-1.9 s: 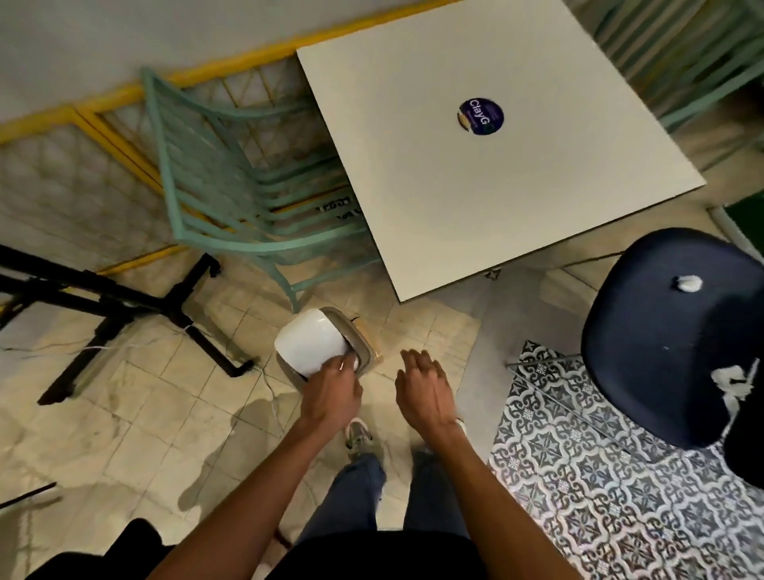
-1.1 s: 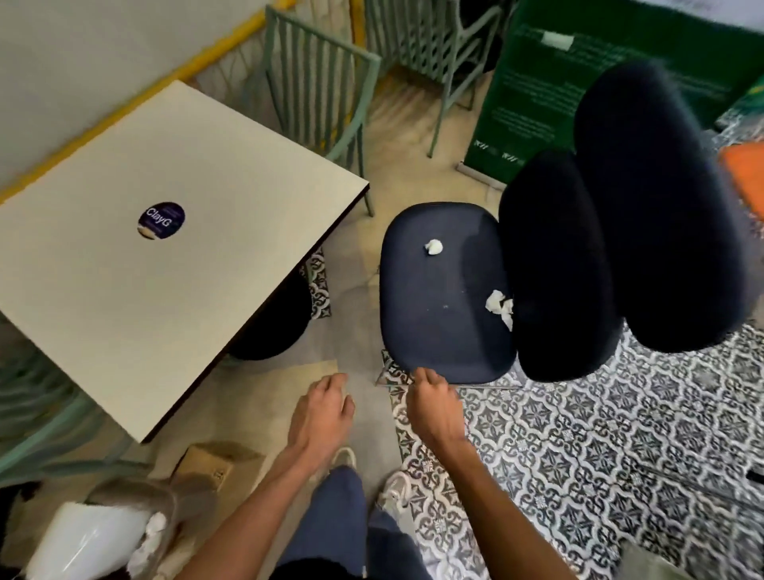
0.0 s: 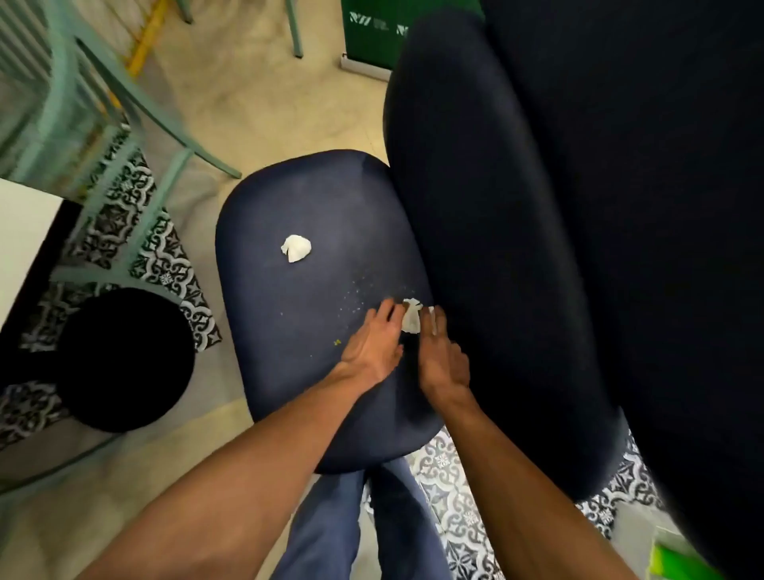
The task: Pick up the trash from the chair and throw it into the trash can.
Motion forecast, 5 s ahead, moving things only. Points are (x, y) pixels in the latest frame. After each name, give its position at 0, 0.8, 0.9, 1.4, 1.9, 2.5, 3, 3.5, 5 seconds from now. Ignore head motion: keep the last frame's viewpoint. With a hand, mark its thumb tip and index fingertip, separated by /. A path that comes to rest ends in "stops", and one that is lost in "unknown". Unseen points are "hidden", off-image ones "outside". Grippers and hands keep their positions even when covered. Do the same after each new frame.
crumpled white tissue: (389, 324) (358, 336) (329, 351) outside outside outside outside outside hidden
crumpled white tissue: (412, 316) (405, 360) (391, 373) (215, 555) outside outside outside outside hidden
left hand: (396, 349)/(401, 312) (348, 343)/(353, 323) (323, 358)/(321, 340) outside outside outside outside outside (209, 390)/(198, 369)
right hand: (427, 335)/(430, 308) (410, 360)/(402, 352) (396, 376)/(392, 367) outside outside outside outside outside (268, 335)/(264, 310)

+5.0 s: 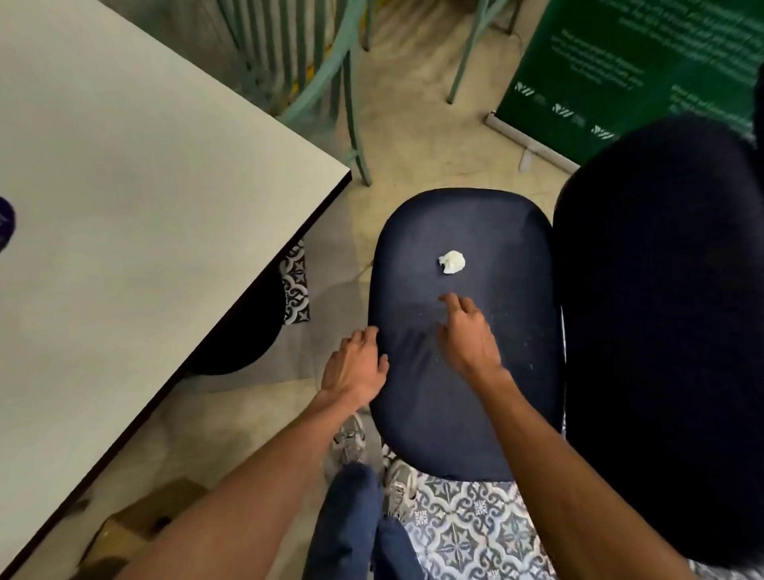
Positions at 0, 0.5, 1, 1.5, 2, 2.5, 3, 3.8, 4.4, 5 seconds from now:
white paper ball: (451, 262) (453, 260) (425, 308) (333, 380) outside outside outside hidden hidden hidden
left hand: (385, 354)/(374, 334) (409, 357)/(405, 302) (383, 337)/(380, 302) (299, 427)/(277, 385) outside outside outside outside outside outside
right hand: (447, 326)/(446, 304) (450, 286)/(443, 261) (434, 321)/(428, 304) (334, 404)/(317, 387) outside outside outside outside outside outside

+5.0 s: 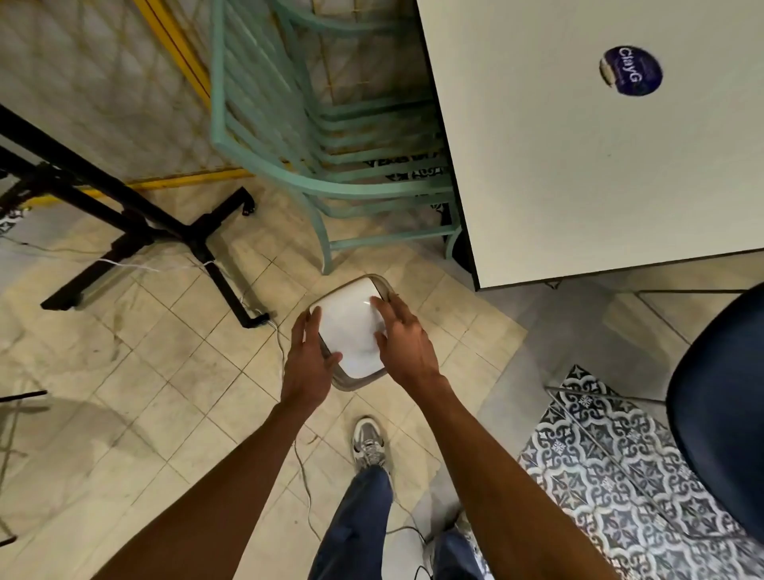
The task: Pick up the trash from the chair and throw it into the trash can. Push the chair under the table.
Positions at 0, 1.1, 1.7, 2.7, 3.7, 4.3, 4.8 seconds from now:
navy blue padded chair: (725, 413) (725, 413) (725, 413) outside outside outside outside
left hand: (338, 357)/(317, 311) outside outside outside outside outside outside
right hand: (378, 336)/(377, 299) outside unknown

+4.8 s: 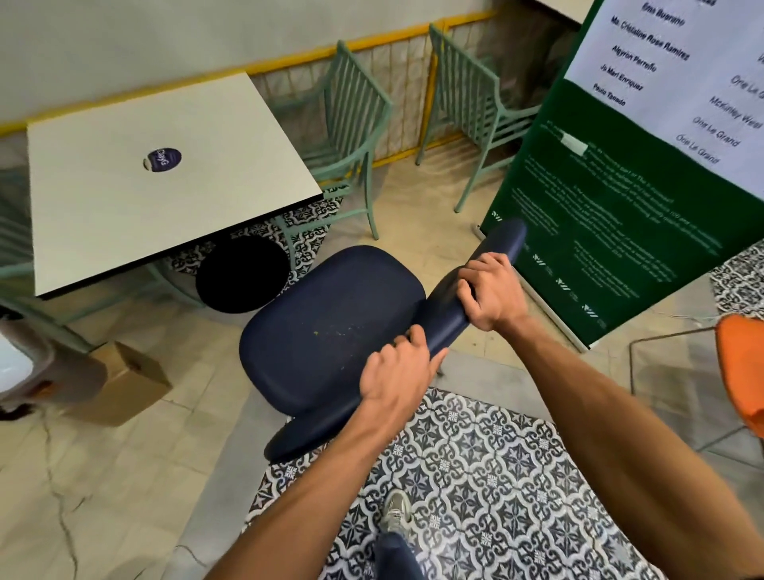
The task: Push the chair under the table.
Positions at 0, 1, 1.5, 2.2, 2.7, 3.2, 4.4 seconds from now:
navy blue padded chair: (358, 341) (277, 474) (273, 503) (267, 441) (237, 384) (208, 340) (191, 284)
left hand: (442, 353)/(405, 344) outside/(183, 551) outside (166, 531)/(173, 548) (133, 424)/(140, 443) (86, 358)/(93, 375) (77, 263)/(81, 281)
right hand: (461, 281)/(470, 294) (296, 532)/(329, 539) (302, 568)/(334, 569) (304, 452)/(325, 461) (263, 364)/(278, 372) (211, 321)/(230, 330) (177, 231)/(199, 242)

